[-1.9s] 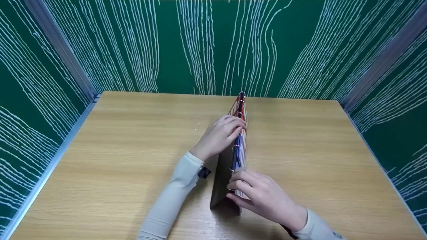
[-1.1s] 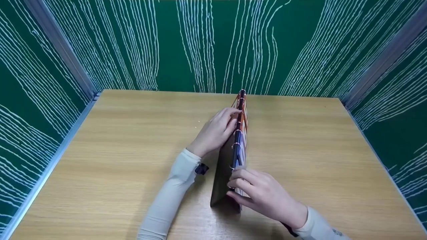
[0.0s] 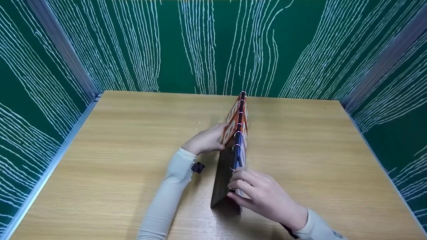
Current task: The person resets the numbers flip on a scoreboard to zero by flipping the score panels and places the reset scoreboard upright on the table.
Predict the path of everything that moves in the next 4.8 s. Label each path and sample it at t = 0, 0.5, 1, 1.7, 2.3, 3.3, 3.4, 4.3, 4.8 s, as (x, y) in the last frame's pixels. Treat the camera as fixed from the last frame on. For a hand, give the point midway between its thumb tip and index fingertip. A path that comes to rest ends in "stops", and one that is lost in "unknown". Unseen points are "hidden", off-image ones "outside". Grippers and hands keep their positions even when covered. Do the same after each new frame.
left hand: (237, 134) (237, 137) (237, 138) (238, 135) (237, 132) (237, 134) (236, 135) (231, 130) (221, 124)

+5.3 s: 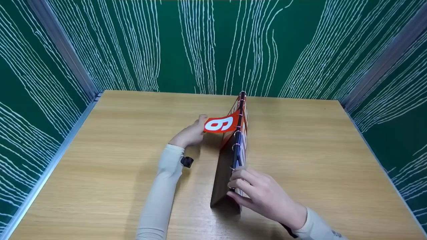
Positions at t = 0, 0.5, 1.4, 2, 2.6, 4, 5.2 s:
red number card (6/7): (222, 124) (217, 119) (218, 107) (229, 102) (258, 108) (247, 134) (247, 134)
left hand: (215, 123) (209, 114) (221, 107) (238, 109) (249, 118) (250, 125) (241, 119)

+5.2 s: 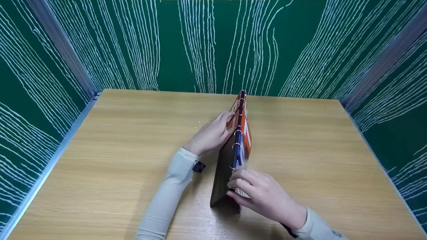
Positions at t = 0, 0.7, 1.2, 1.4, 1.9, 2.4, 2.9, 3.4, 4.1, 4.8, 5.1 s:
red number card (7/8): (232, 125) (229, 131) (230, 130) (229, 130) (228, 128) (227, 125) (224, 123) (219, 119) (219, 109) (223, 103) (229, 99)
left hand: (241, 118) (237, 134) (236, 133) (235, 133) (234, 131) (228, 127) (216, 129) (207, 117) (212, 103) (230, 105) (237, 106)

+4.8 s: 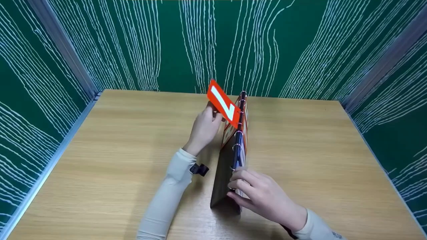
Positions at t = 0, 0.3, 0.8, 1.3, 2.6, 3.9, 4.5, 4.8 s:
red number card (7/8): (223, 104) (230, 101) (252, 103) (244, 133) stops
left hand: (230, 106) (237, 107) (247, 115) (251, 126) (248, 119) (236, 132) stops

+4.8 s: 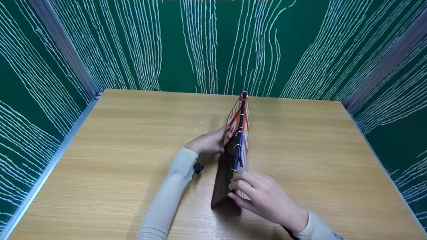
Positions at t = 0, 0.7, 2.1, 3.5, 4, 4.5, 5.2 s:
red number card (8/9): (231, 131) (231, 131) (227, 128) (217, 113) (223, 107) (229, 102) (245, 100)
left hand: (236, 136) (234, 137) (228, 136) (212, 109) (225, 110) (239, 112) (248, 116)

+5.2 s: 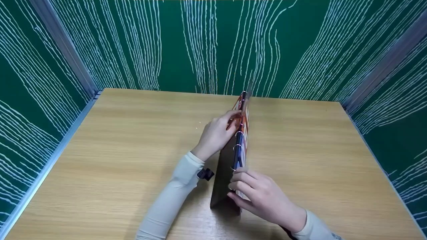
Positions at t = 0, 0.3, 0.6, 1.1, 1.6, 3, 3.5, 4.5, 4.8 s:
red number card (8/9): (246, 100) (259, 131) (245, 134) stops
left hand: (248, 116) (251, 123) (251, 126) (251, 126) (247, 119) (237, 134) (237, 135) (234, 129) (229, 129)

